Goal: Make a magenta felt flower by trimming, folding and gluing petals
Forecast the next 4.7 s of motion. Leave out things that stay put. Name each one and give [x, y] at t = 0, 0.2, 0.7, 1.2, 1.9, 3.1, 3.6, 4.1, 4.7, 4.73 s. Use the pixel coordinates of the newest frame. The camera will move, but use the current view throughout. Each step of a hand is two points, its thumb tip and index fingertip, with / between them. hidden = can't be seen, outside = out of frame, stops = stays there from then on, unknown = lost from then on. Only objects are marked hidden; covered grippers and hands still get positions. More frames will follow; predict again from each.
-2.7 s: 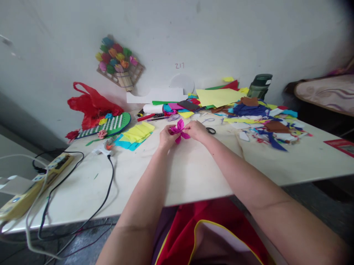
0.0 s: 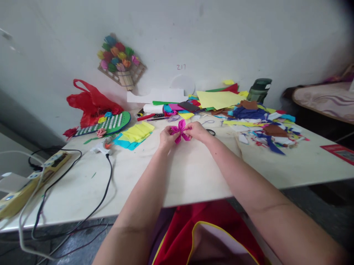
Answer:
right hand: [184, 132]/[183, 133] [184, 132]/[184, 133] [184, 131]/[183, 130] [184, 132]/[184, 130] [184, 133]/[182, 133] [188, 124]/[187, 123] [190, 130]/[184, 126] [189, 131]/[183, 127] [199, 122]/[197, 121] [199, 123]/[197, 122]

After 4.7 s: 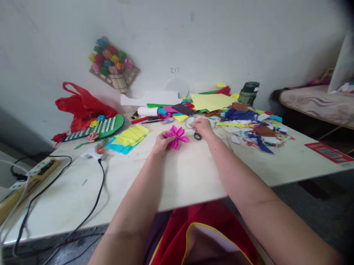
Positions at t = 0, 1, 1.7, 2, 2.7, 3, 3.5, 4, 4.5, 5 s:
magenta felt flower: [176, 136] [194, 130] [198, 129] [186, 129] [175, 138] [175, 141] [174, 140] [173, 140] [174, 141] [174, 143]
thin wooden stick: [230, 144] hidden [241, 149] [213, 126] [186, 128] [182, 130] [182, 128] [181, 132] [180, 134] [178, 134]
left hand: [178, 137]/[172, 135] [193, 129]/[189, 129] [198, 129]/[193, 128] [185, 128]/[181, 127] [174, 134]/[171, 137] [174, 135]/[170, 137] [173, 134]/[169, 136] [171, 134]/[167, 136] [172, 135]/[170, 132] [173, 136]/[172, 134]
right hand: [193, 125]/[191, 124] [206, 126]/[208, 122] [226, 141]/[224, 140] [205, 123]/[203, 123] [183, 123]/[181, 126] [181, 126]/[184, 132] [182, 128]/[178, 126] [180, 133]/[176, 129] [180, 134]/[175, 131] [180, 135]/[174, 132]

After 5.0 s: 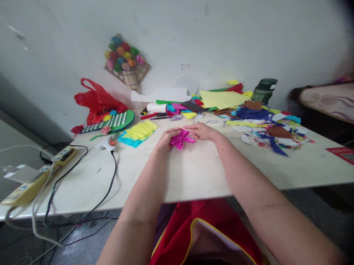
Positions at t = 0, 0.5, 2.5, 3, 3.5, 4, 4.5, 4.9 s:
thin wooden stick: [188, 130] [184, 133] hidden hidden [181, 133] stops

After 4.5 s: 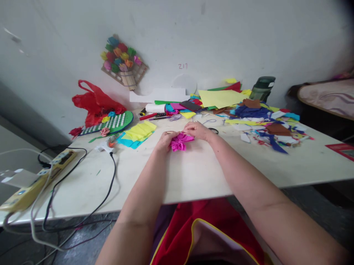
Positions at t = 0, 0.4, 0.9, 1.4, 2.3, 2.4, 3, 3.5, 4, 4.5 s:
left hand: [181, 133]/[177, 137] [181, 134]/[179, 136] [182, 135]/[180, 135] [182, 136]/[181, 135] [181, 134]/[179, 135] [180, 132]/[177, 135] [179, 137]/[179, 132] [179, 137]/[180, 130] [180, 134]/[178, 133] [180, 135]/[178, 136]

